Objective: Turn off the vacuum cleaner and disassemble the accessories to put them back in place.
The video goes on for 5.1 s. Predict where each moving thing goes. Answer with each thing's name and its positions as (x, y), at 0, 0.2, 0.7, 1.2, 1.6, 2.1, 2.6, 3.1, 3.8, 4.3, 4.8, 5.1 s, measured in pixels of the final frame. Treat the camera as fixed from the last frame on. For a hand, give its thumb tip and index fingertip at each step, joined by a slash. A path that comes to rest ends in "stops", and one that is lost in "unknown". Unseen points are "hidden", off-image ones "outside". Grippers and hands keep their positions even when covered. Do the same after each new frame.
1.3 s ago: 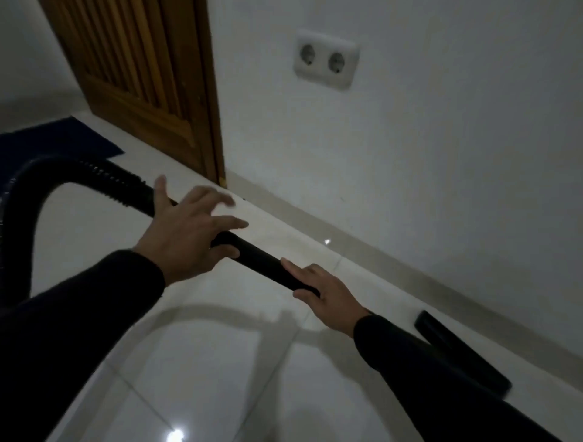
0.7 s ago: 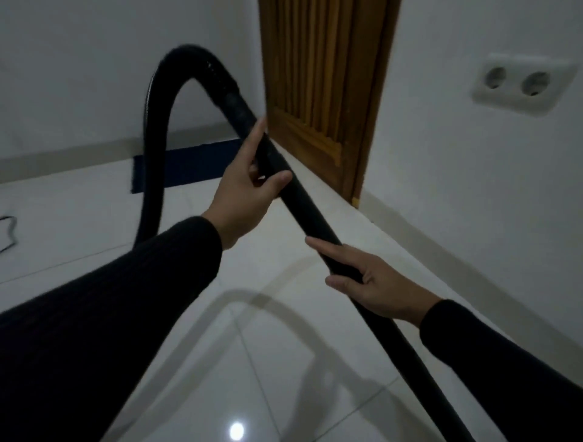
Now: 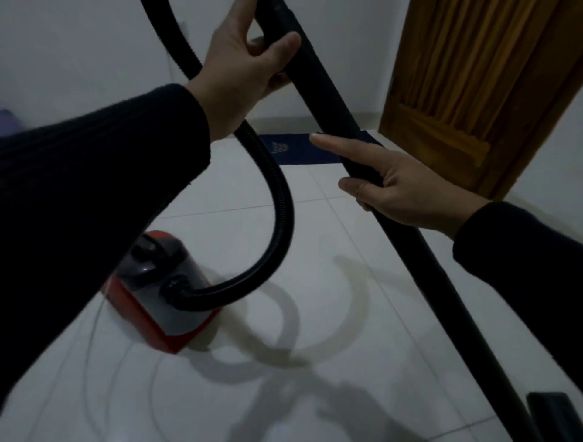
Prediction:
black vacuum wand with hose and floor nozzle: (364, 169) (265, 158) (157, 160) (124, 193) (108, 208) (114, 200) (118, 202) (120, 202) (130, 203) (161, 178) (159, 46) outside
red and black canister vacuum cleaner: (159, 290) (159, 290) (159, 290) (159, 290) (159, 290) (159, 290) (159, 290) (159, 290) (159, 290) (159, 278) (154, 186) (152, 83)
left hand: (294, 49)/(282, 5) (192, 56)/(171, 6) (112, 104)/(93, 62) (110, 156)/(103, 123) (107, 181)/(106, 151) (107, 239)/(123, 213) (114, 250)/(130, 240) (116, 246)/(132, 239) (127, 238)/(145, 217) (145, 220)/(161, 209) (145, 109)/(163, 90) outside
right hand: (340, 181)/(309, 133) (245, 177)/(203, 133) (144, 179)/(104, 143) (123, 217)/(95, 190) (106, 239)/(86, 211) (111, 230)/(99, 204) (115, 233)/(102, 207) (117, 232)/(103, 206) (126, 232)/(115, 202) (150, 204)/(148, 183) (156, 69)/(159, 19) outside

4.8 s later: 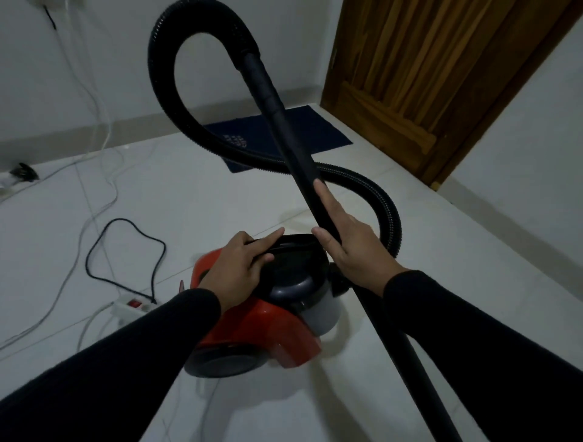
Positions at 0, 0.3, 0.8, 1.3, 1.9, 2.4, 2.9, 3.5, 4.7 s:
black vacuum wand with hose and floor nozzle: (321, 205) (357, 22) outside outside outside (251, 26) (240, 50) (240, 52) (250, 88)
red and black canister vacuum cleaner: (261, 305) (272, 225) (245, 55) (257, 36) (247, 54) (247, 92) (243, 111) stops
left hand: (268, 249)/(279, 219) (281, 111)/(292, 80) outside outside (249, 22)/(248, 13) (245, 71)/(244, 61) (242, 93)/(241, 85) (248, 74)/(241, 62) (244, 85)/(222, 84)
right hand: (313, 226)/(320, 176) (340, 54)/outside outside outside outside (250, 36)/(246, 16) (242, 60)/(235, 46) (240, 56)/(237, 39) (259, 95)/(257, 87)

